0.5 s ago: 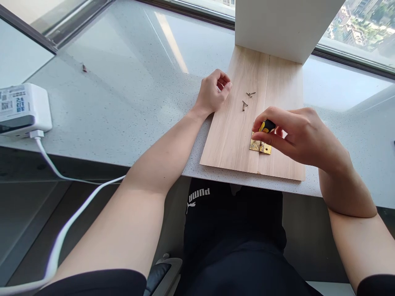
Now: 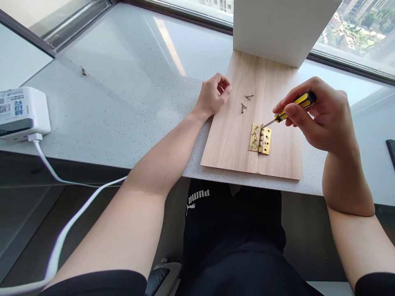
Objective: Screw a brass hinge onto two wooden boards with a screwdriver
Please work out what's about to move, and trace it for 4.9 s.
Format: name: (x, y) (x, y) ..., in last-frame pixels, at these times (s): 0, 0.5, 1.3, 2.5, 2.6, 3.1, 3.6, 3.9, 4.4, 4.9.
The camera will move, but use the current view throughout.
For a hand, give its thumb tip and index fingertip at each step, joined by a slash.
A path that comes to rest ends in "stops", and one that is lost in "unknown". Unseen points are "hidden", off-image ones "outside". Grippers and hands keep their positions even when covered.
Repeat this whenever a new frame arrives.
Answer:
yellow and black screwdriver: (293, 109) (304, 103) (297, 107) (297, 107) (299, 105) (307, 105) (285, 106) (285, 106) stops
small metal screw: (244, 106) (244, 106) (249, 112) (252, 113) (253, 111) (256, 111) (256, 112) (256, 113) stops
left hand: (235, 88)/(229, 88) (237, 97)/(238, 96) (244, 117)/(249, 113) (245, 114)/(250, 113) (244, 113)/(251, 113) (243, 111)/(249, 114) (242, 112)/(250, 114) (242, 112)/(249, 115) (243, 116)/(250, 117) (246, 116)/(249, 118)
right hand: (284, 104)/(285, 107) (300, 110)/(301, 101) (292, 109)/(292, 104) (293, 107)/(292, 103) (296, 106)/(295, 103) (299, 104)/(297, 103) (270, 122)/(273, 116) stops

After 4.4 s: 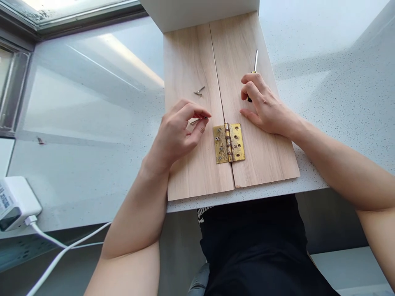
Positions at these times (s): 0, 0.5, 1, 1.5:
small metal screw: (204, 118) (206, 118) (208, 119) (234, 123)
left hand: (203, 119)/(209, 118) (204, 118)/(210, 119) (206, 119)/(210, 121) (231, 124)/(235, 122)

